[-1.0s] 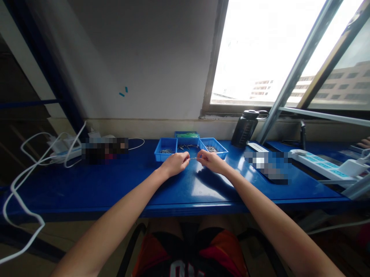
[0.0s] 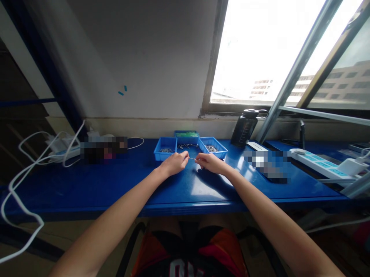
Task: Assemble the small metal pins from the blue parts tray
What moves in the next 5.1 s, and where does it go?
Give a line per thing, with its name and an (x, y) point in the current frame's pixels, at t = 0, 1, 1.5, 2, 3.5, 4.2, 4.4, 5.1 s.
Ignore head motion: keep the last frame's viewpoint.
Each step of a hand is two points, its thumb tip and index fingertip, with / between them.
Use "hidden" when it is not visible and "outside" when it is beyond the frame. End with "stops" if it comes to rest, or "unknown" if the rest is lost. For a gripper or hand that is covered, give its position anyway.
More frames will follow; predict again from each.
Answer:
small metal pin assembly: (193, 158) (195, 159) (193, 162) (193, 159) (192, 159) (198, 155) (211, 146) hidden
left hand: (190, 159)/(189, 159) (193, 161)/(195, 160) (191, 163)/(190, 163) (191, 161)/(189, 162) (189, 163)/(189, 163) (190, 162)/(191, 158) (187, 165)/(186, 164) (185, 165)/(182, 165)
right hand: (196, 162)/(196, 163) (195, 160)/(198, 166) (195, 162)/(194, 163) (198, 158)/(197, 162) (195, 160)/(194, 160) (199, 157)/(198, 157) (211, 146)/(212, 146) (187, 150)/(187, 151)

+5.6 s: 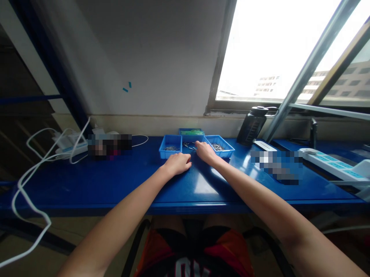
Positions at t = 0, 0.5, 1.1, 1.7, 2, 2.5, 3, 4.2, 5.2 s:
left hand: (192, 163)/(187, 164) (191, 160)/(188, 158) (194, 161)/(192, 162) (196, 160)/(196, 159) (196, 158)/(196, 158) (193, 160)/(192, 162) (196, 157)/(196, 157) (196, 161)/(194, 160) (197, 162)/(196, 160)
right hand: (200, 149)/(197, 147) (198, 162)/(194, 160) (199, 161)/(198, 162) (198, 160)/(197, 162) (198, 159)/(197, 161) (199, 157)/(198, 157) (200, 158)/(199, 160) (199, 159)/(198, 161) (199, 161)/(197, 163)

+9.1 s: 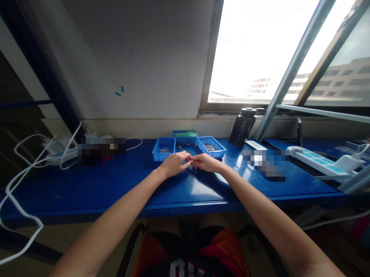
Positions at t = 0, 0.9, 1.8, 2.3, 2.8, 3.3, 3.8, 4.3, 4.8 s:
right hand: (191, 164)/(192, 167) (193, 159)/(193, 160) (192, 162)/(191, 165) (190, 162)/(190, 163) (194, 160)/(193, 162) (194, 161)/(192, 163) (195, 159)/(194, 161) (194, 157)/(193, 159) (192, 160)/(189, 161)

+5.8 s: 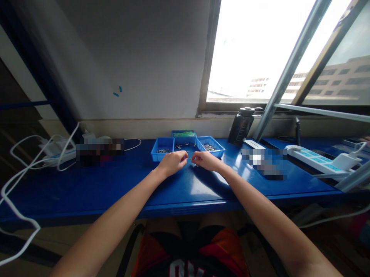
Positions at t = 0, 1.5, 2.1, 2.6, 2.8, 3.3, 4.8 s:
right hand: (193, 161)/(192, 162) (192, 159)/(193, 160) (191, 165)/(191, 164) (196, 148)/(196, 139) (192, 158)/(189, 153) (191, 156)/(189, 153) (189, 163)/(188, 163)

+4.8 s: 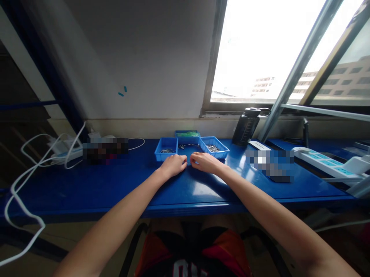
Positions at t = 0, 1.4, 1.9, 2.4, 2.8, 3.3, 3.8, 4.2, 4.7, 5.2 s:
left hand: (186, 164)/(185, 164) (189, 162)/(189, 161) (190, 162)/(186, 163) (188, 161)/(186, 160) (187, 156)/(186, 158) (193, 158)/(192, 157) (191, 162)/(191, 160) (189, 162)/(188, 160) (188, 162)/(187, 162) (192, 162)/(194, 161)
right hand: (192, 163)/(191, 163) (193, 161)/(193, 160) (195, 159)/(195, 160) (197, 158)/(196, 159) (196, 154)/(196, 160) (195, 159)/(194, 161) (194, 160)/(192, 160) (196, 161)/(193, 160) (197, 158)/(196, 160) (195, 165)/(194, 166)

